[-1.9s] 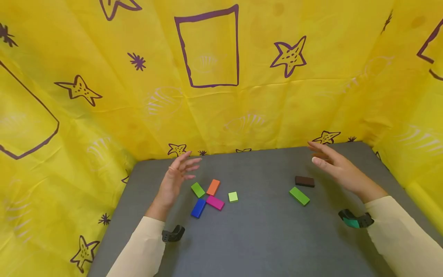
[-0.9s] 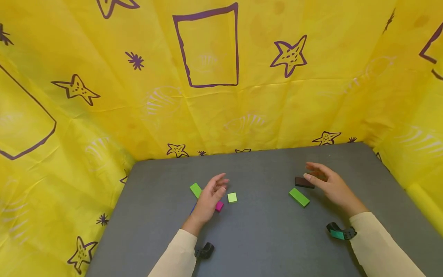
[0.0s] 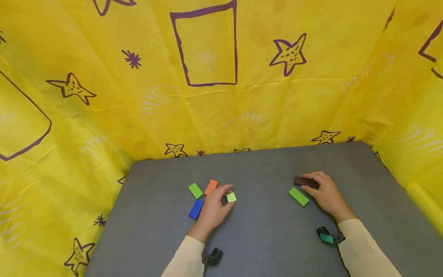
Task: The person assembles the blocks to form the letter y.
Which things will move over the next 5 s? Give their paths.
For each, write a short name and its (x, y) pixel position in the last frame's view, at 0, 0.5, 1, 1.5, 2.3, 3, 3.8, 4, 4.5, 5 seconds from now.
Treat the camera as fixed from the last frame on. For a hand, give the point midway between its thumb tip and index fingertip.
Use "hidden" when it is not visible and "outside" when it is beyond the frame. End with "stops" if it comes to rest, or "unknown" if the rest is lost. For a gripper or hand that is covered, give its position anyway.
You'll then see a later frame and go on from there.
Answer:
small light green square block: (231, 198) (231, 198) (232, 197) (234, 195) (245, 198) (245, 199) stops
dark brown rectangular block: (304, 182) (304, 182) (304, 181) (302, 180) (283, 181) (263, 193) (257, 197) stops
left hand: (232, 196) (232, 198) (233, 198) (235, 196) (246, 199) (246, 201) (249, 202) stops
right hand: (301, 182) (302, 183) (301, 183) (299, 181) (280, 183) (258, 195) (254, 199) (254, 198) stops

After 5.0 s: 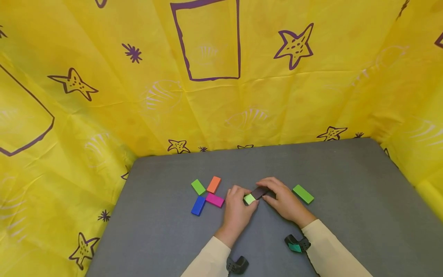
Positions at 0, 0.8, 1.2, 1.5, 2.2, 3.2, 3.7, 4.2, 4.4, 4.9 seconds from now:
left hand: (253, 199) (253, 200) (257, 213) (261, 216) stops
right hand: (258, 192) (260, 189) (261, 187) (266, 181) (285, 169) (313, 160) (315, 171) (306, 185) (301, 191) (298, 196)

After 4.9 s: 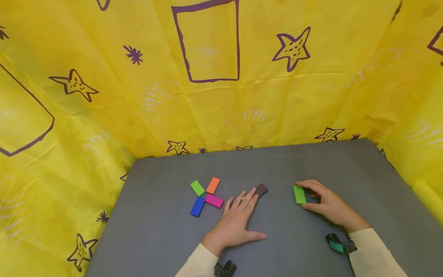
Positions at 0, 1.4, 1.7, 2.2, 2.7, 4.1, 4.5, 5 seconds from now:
green rectangular block: (300, 195) (301, 186) (296, 185) (284, 180) (273, 174) (265, 176) stops
right hand: (296, 196) (298, 188) (294, 187) (282, 182) (271, 174) (266, 177) stops

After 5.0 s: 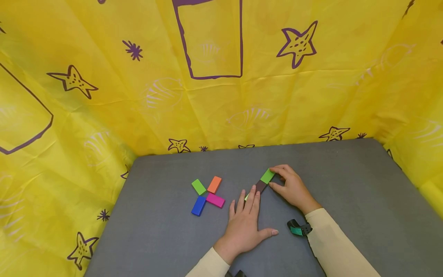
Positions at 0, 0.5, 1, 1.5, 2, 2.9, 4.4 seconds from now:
right hand: (268, 178) (268, 177) (263, 188) (256, 206) (253, 214) unknown

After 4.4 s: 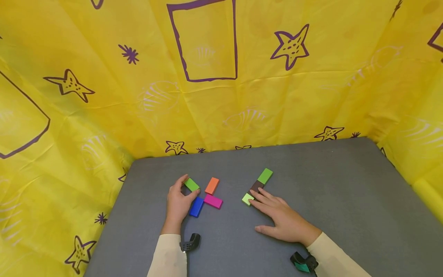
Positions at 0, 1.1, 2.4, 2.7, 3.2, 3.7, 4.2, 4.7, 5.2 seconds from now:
green rectangular block: (192, 185) (190, 182) (216, 181) (225, 182) (236, 183) (241, 184) stops
left hand: (189, 183) (188, 182) (214, 182) (224, 183) (232, 185) (237, 187) stops

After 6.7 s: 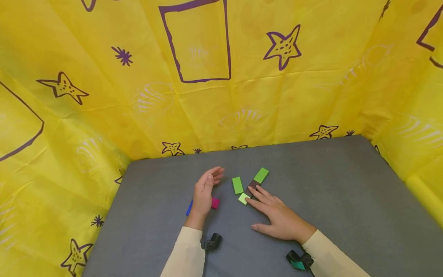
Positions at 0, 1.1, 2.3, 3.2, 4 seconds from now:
blue rectangular block: (189, 209) (189, 209) (189, 209) (192, 208) (183, 199)
left hand: (213, 172) (176, 176) (189, 200) (192, 209) (183, 198)

